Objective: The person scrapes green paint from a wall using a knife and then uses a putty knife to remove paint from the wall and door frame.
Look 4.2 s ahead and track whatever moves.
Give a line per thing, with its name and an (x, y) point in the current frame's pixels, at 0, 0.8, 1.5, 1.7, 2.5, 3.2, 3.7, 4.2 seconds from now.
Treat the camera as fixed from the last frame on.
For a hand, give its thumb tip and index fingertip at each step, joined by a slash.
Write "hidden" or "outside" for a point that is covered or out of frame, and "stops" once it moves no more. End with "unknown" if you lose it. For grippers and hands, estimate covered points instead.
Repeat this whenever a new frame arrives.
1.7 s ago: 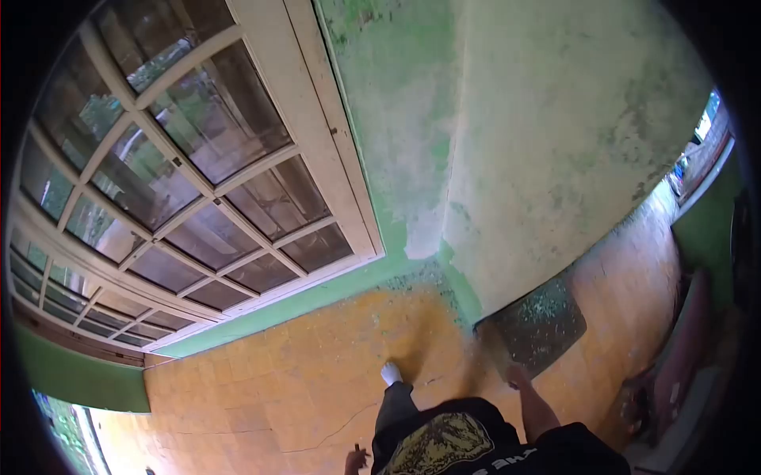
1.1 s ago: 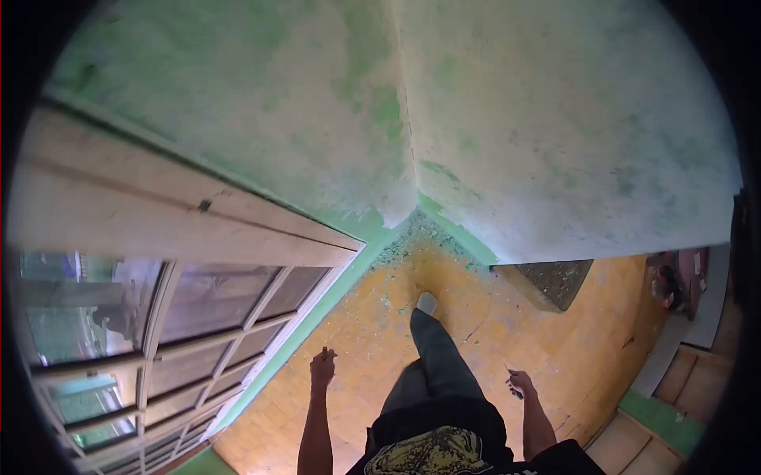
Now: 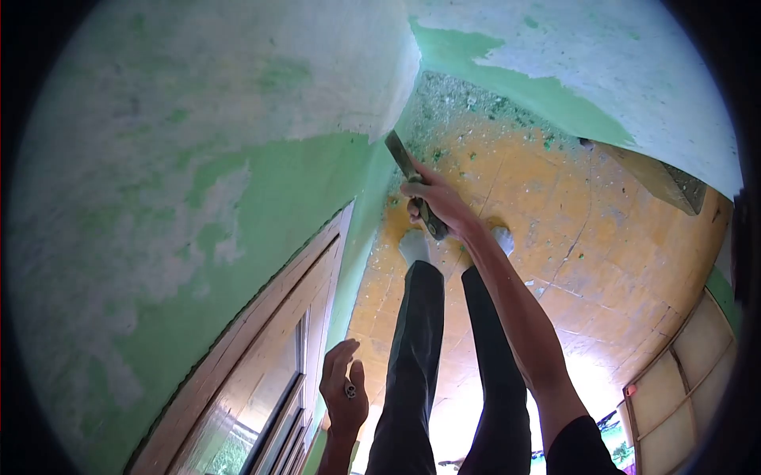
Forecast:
putty knife with dark handle: (415, 184) (408, 180) (406, 173) (408, 161) (420, 145) (421, 140) (420, 140) (421, 146)
bundle of small gray rolled tubes: (350, 388) (317, 352) (325, 336) (333, 320) (336, 300) (338, 284) (338, 282) hidden
left hand: (357, 359)/(356, 345) (323, 323)/(320, 296) (327, 309)/(323, 285) (337, 306)/(331, 279) (337, 296)/(329, 274) (339, 290)/(333, 266) (340, 285)/(331, 263) (335, 298)/(331, 272)
right hand: (402, 190)/(402, 156) (392, 186)/(387, 152) (397, 178)/(391, 151) (399, 159)/(398, 134) (412, 149)/(405, 124) (416, 144)/(408, 123) (411, 144)/(402, 123) (415, 140)/(415, 123)

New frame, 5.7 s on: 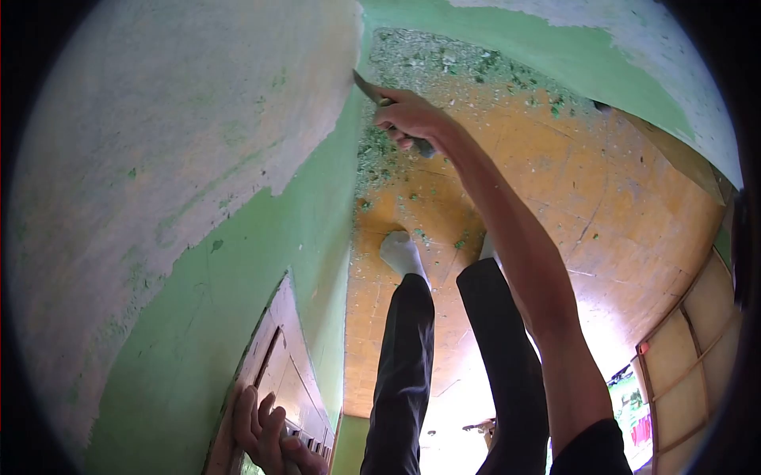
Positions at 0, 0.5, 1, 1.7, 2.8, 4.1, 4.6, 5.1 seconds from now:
putty knife with dark handle: (390, 109) (391, 94) (390, 112) (392, 101) (389, 225) (310, 264) (324, 293) (341, 290)
bundle of small gray rolled tubes: (289, 457) hidden hidden hidden (320, 438) (276, 253) (275, 287) (299, 286)
left hand: (289, 443)/(275, 407) (287, 444)/(272, 406) (287, 440)/(277, 403) (288, 440)/(274, 400) (326, 398)/(328, 372) (298, 229)/(333, 216) (293, 252)/(340, 241) (312, 255)/(317, 221)
right hand: (378, 125)/(368, 91) (380, 109)/(373, 79) (381, 120)/(364, 92) (383, 115)/(373, 83) (396, 238)/(388, 211) (311, 335)/(302, 260) (337, 345)/(340, 243) (327, 294)/(307, 241)

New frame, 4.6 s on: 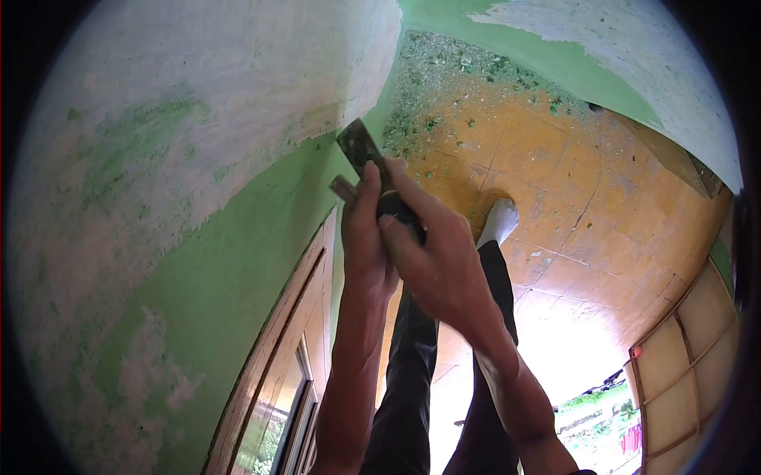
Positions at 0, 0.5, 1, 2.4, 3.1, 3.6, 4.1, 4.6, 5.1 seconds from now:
putty knife with dark handle: (385, 190) (388, 205) (397, 188) (386, 175) (389, 168) (387, 170) (393, 167) (396, 163) (394, 152)
bundle of small gray rolled tubes: (345, 190) (354, 202) (346, 242) (335, 233) stops
left hand: (365, 164)/(397, 161) (373, 173)/(370, 160) (356, 213)/(335, 183) (365, 207)/(345, 179) (365, 207)/(342, 180) (369, 199)/(343, 170) unknown
right hand: (395, 221)/(402, 155) (383, 197)/(364, 170) (379, 191)/(361, 156) (375, 177)/(367, 141) (377, 174)/(370, 144) (378, 167)/(368, 140) (382, 169)/(370, 143) (382, 171)/(370, 143) (383, 156)/(375, 130)

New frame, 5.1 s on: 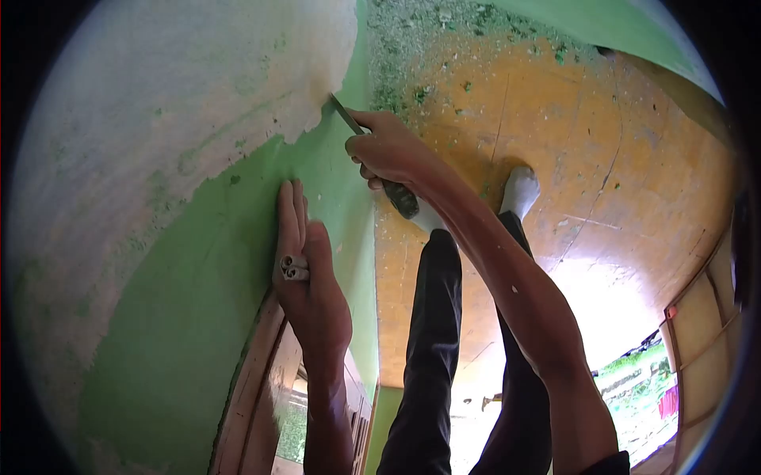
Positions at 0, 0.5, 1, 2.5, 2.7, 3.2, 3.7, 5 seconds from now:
putty knife with dark handle: (367, 142) (366, 155) (362, 156) (359, 185) (358, 183) (361, 179) (362, 170) (366, 141)
bundle of small gray rolled tubes: (295, 268) (306, 259) hidden hidden (306, 250) hidden hidden hidden
left hand: (307, 218)/(279, 182) (325, 214)/(288, 174) unknown
right hand: (351, 152)/(341, 120) (355, 165)/(341, 128) (352, 169)/(340, 133) (351, 195)/(334, 145) (350, 190)/(335, 141) (352, 184)/(336, 143) (353, 181)/(337, 142) (355, 151)/(342, 115)

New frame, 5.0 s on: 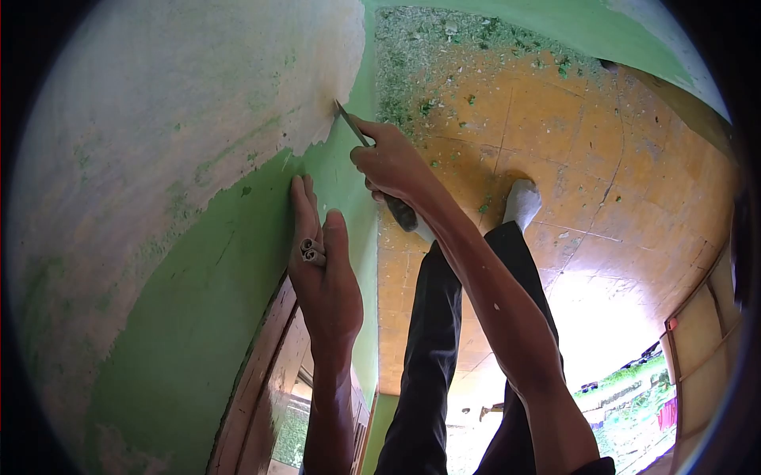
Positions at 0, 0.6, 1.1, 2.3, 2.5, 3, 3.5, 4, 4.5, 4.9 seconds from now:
putty knife with dark handle: (371, 154) (367, 173) (375, 178) (367, 172) (377, 194) (378, 174) (371, 166) (370, 158) (379, 144) (374, 158)
right hand: (360, 164)/(348, 129) (360, 169)/(344, 133) (364, 170)/(350, 138) (357, 181)/(350, 144) (359, 200)/(347, 162) (362, 178)/(354, 136) (358, 164)/(344, 129) (360, 156)/(346, 126) (368, 147)/(348, 122) (366, 151)/(349, 123)

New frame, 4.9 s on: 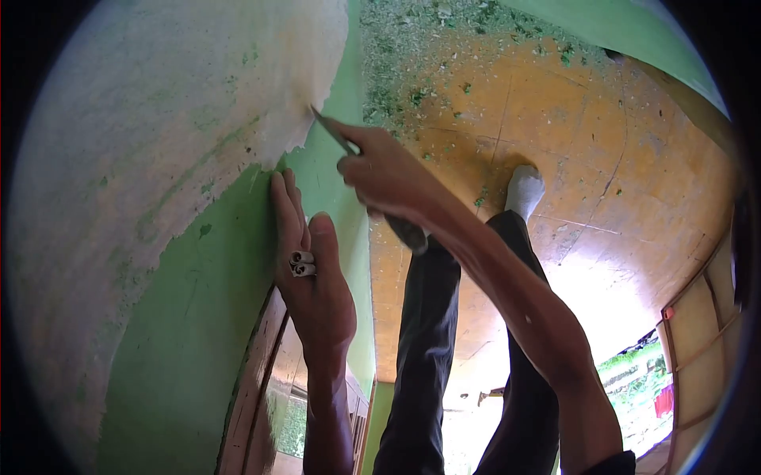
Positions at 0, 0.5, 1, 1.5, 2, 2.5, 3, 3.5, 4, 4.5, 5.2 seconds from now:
putty knife with dark handle: (359, 162) (360, 154) (359, 155) (363, 153) (367, 149) (368, 147) (368, 145) (367, 141) (436, 217) (402, 150) (368, 133)
bundle of small gray rolled tubes: (302, 264) (299, 261) (299, 258) (303, 257) (305, 252) (308, 249) (307, 248) (303, 245) (322, 241) (331, 274) (325, 267)
left hand: (319, 215)/(275, 177) (318, 212)/(277, 175) (318, 209)/(277, 171) (322, 209)/(278, 175) (323, 205)/(280, 169) (322, 203)/(278, 165) (324, 202)/(280, 166) (322, 199)/(279, 164) (337, 205)/(293, 172) (341, 242)/(298, 206) (337, 229)/(298, 193)
right hand: (349, 155)/(331, 121) (349, 147)/(338, 113) (353, 147)/(336, 111) (358, 150)/(338, 113) (360, 151)/(338, 119) (365, 151)/(338, 121) (361, 134)/(341, 104) (357, 135)/(347, 104) (447, 235)/(435, 210) (393, 162)/(379, 122) (365, 155)/(347, 111)

